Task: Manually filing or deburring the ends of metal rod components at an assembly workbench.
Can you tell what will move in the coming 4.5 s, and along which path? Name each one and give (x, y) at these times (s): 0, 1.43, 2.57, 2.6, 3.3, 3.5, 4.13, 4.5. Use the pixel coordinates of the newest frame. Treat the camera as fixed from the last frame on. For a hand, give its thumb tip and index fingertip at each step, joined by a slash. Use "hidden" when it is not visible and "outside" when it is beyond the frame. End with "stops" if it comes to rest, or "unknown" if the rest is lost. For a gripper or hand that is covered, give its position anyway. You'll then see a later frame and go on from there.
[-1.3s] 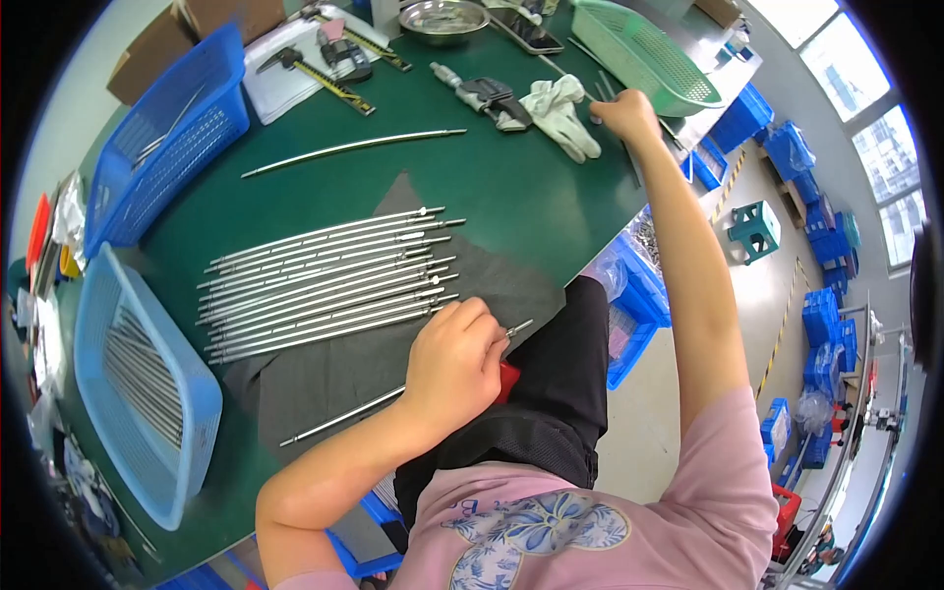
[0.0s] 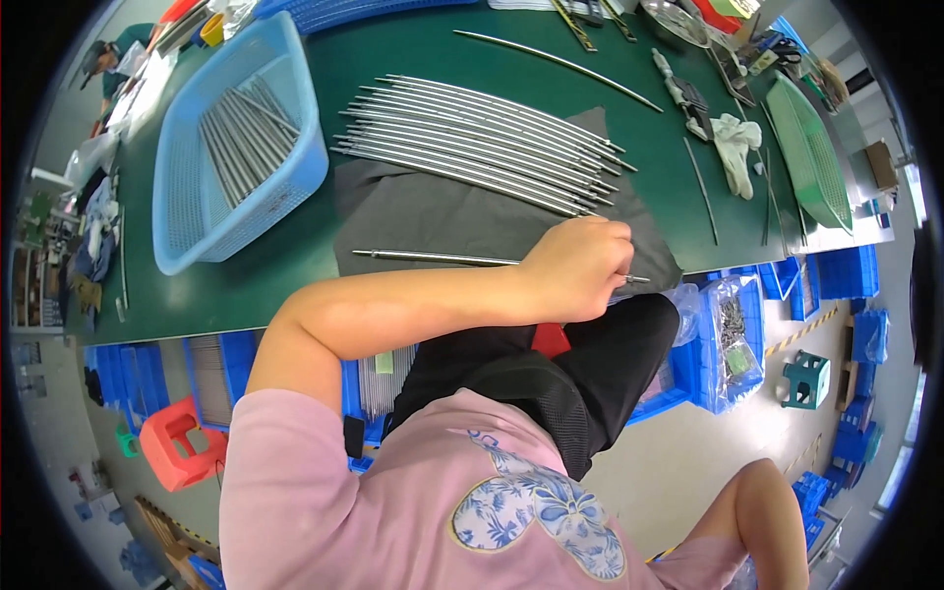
steel rod with collar: (509, 263) (520, 267) (527, 260) (517, 262) (542, 284) (500, 278) (514, 271) (512, 271)
flat metal hand file: hidden (642, 278) (610, 268) (606, 270) (609, 278) (610, 280) (612, 286) (649, 318)
left hand: (613, 277)/(609, 276) (586, 280)/(587, 273) (590, 274)/(594, 269) (588, 271)/(593, 268) (631, 318)/(632, 302) (605, 298)/(601, 287) (596, 283)/(598, 276) (595, 283)/(598, 276)
right hand: (713, 212)/(714, 195) (631, 327)/(634, 320) (592, 343)/(610, 289) (589, 342)/(608, 290) (628, 344)/(644, 317) (598, 345)/(610, 314) (592, 334)/(604, 296) (621, 353)/(642, 316)

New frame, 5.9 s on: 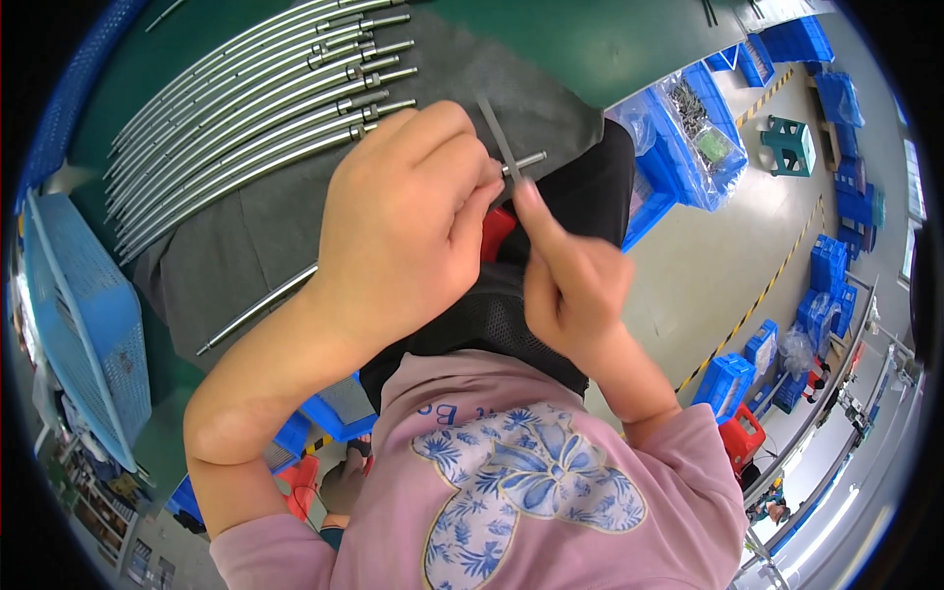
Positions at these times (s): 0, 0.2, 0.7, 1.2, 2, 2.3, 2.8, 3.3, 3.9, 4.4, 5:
flat metal hand file: (510, 162) (499, 134) (500, 143) (568, 248) (547, 249) (540, 245) (517, 223) (508, 203) (516, 205) (495, 153) (494, 152)
left hand: (482, 189)/(473, 187) (481, 185)/(472, 183) (474, 173)/(466, 173) (472, 189)/(468, 183) (464, 197)/(464, 188) (464, 187)/(470, 175) (464, 180)/(469, 167) (471, 188)/(469, 181) (471, 180)/(471, 177) (468, 183)/(463, 180) (468, 185)/(463, 182)
right hand: (544, 254)/(522, 187) (529, 228)/(504, 155) (535, 241)/(509, 167) (573, 302)/(572, 259) (555, 303)/(553, 262) (549, 302)/(550, 257) (533, 288)/(527, 236) (525, 272)/(507, 217) (532, 268)/(516, 211) (530, 250)/(506, 182) (549, 263)/(518, 189)

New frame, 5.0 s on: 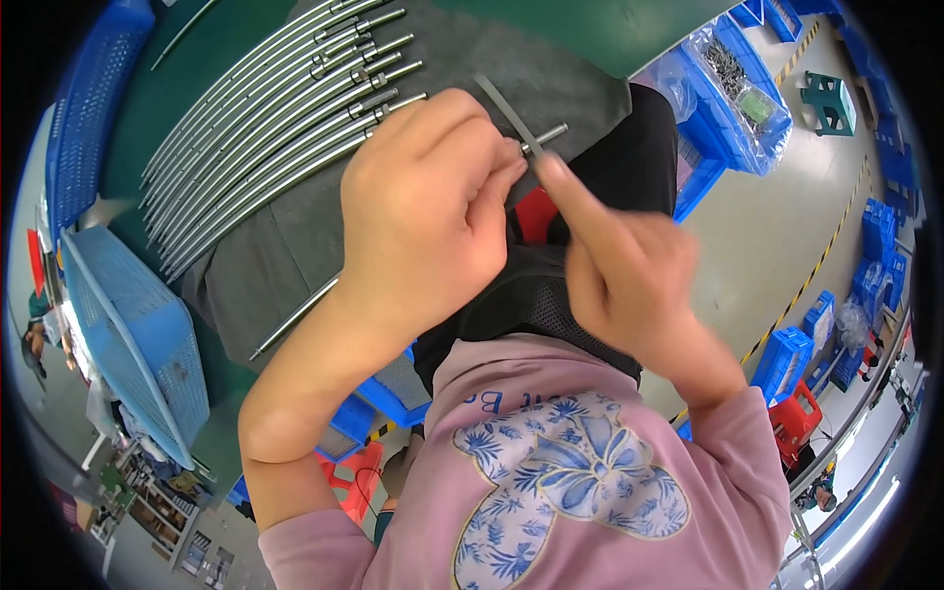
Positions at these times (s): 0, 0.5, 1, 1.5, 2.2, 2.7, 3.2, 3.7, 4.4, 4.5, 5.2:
flat metal hand file: (525, 136) (523, 129) (542, 172) (544, 189) (514, 117) (542, 174) (542, 184) (509, 127) (539, 204) (565, 221) (525, 91)
right hand: (595, 246)/(552, 172) (577, 222)/(538, 153) (566, 234)/(538, 184) (557, 235)/(533, 194) (585, 217)/(538, 144) (578, 242)/(548, 190) (588, 253)/(552, 195) (580, 225)/(535, 148) (572, 256)/(553, 215) (594, 263)/(578, 227) (502, 161)/(516, 145)

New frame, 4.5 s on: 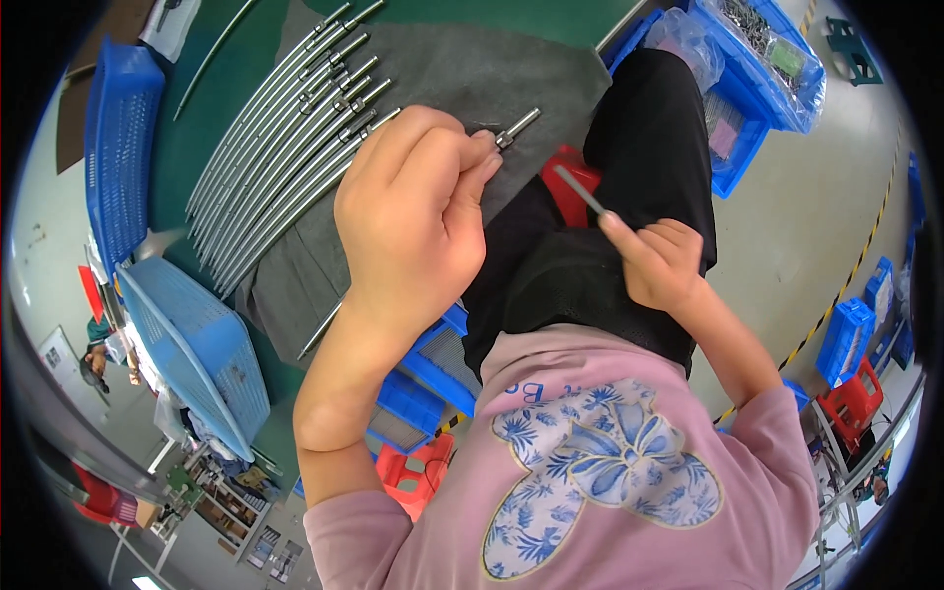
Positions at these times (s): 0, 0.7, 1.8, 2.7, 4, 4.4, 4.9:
steel rod with collar: (407, 226) (394, 237) (398, 237) (374, 267) (396, 291) (404, 269) (507, 176)
flat metal hand file: (593, 202) (502, 82) (549, 48) outside outside outside outside
dark grey cloth: (391, 168) (387, 169) (394, 172) (382, 182) (380, 191) stops
left hand: (486, 162)/(475, 161) (488, 161)/(472, 162) (496, 175)/(480, 165) (481, 179)/(464, 181) (492, 217)/(496, 195) (497, 210)/(483, 142) (456, 239)/(486, 165)
right hand: (631, 242)/(604, 208) (496, 154)/(504, 137) (566, 118)/(550, 98) (596, 112)/(573, 87) (612, 130)/(638, 123) (616, 101)/(638, 107) (758, 59)/(743, 75)

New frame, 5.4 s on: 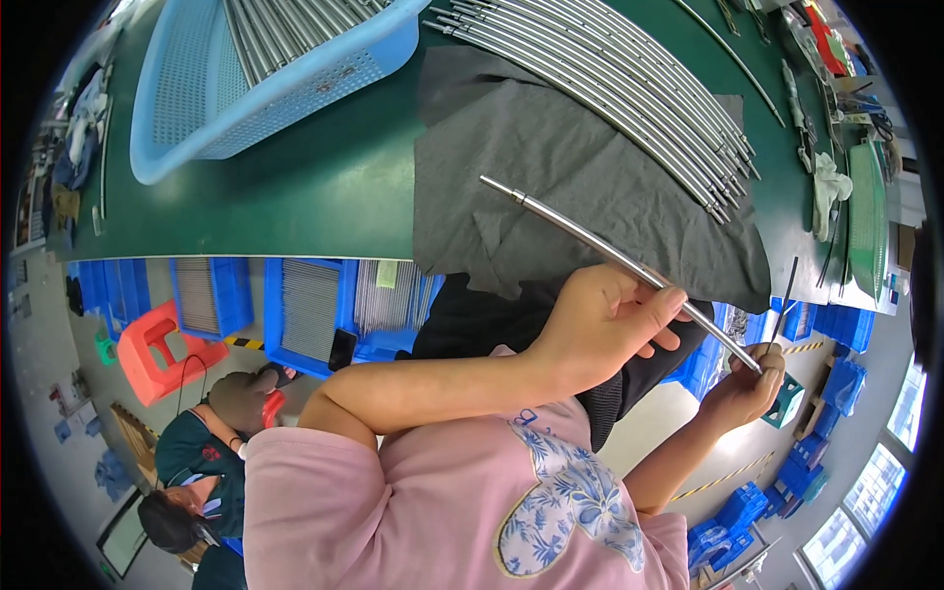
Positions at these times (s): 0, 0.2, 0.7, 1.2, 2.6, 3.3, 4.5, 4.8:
steel rod with collar: (637, 268) (641, 272) (655, 171) (698, 26) (797, 82) stops
steel rod with collar: hidden hidden hidden hidden (625, 204) (592, 227) (615, 225) (612, 224)
flat metal hand file: (783, 307) (781, 302) (760, 284) (736, 324) (714, 265) (689, 276) (690, 270) (693, 266)
left hand: (680, 290)/(681, 304) (691, 305)/(685, 315) (703, 195)/(699, 207) (670, 22)/(673, 21) (628, 221)/(673, 225) (641, 257)/(657, 255) (665, 262)/(680, 256) (663, 262)/(675, 258)
right hand: (775, 363)/(753, 372) (776, 362)/(753, 369) (755, 348)/(726, 344) (707, 365)/(702, 349) (697, 296)/(708, 286) (685, 294)/(694, 283) (667, 322)/(687, 294) (667, 314)/(692, 287)

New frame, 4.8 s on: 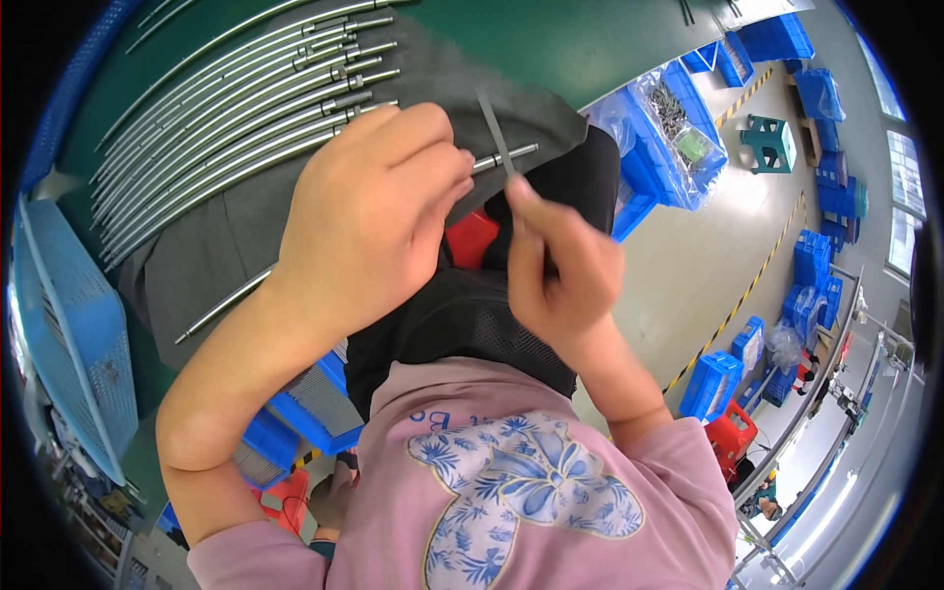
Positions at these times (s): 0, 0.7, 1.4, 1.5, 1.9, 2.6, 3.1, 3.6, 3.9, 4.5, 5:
flat metal hand file: (503, 152) (518, 213) (508, 152) (506, 165) (499, 169) (501, 196) (499, 167) (493, 138) (487, 157) (521, 246) (529, 224)
left hand: (451, 191)/(452, 180) (461, 194)/(454, 191) (452, 199)/(451, 195) (447, 198)/(445, 194) (442, 198)/(447, 186) (442, 195)/(448, 182) (441, 197)/(447, 188) (440, 195)/(446, 186) (439, 197)/(440, 189) (434, 196)/(450, 170) (431, 198)/(450, 172)
right hand: (525, 222)/(511, 182) (519, 248)/(514, 228) (538, 224)/(515, 178) (530, 241)/(517, 201) (505, 222)/(498, 192) (495, 223)/(488, 212) (518, 234)/(508, 200) (501, 207)/(492, 173) (495, 219)/(488, 188) (538, 282)/(531, 263) (544, 278)/(545, 246)

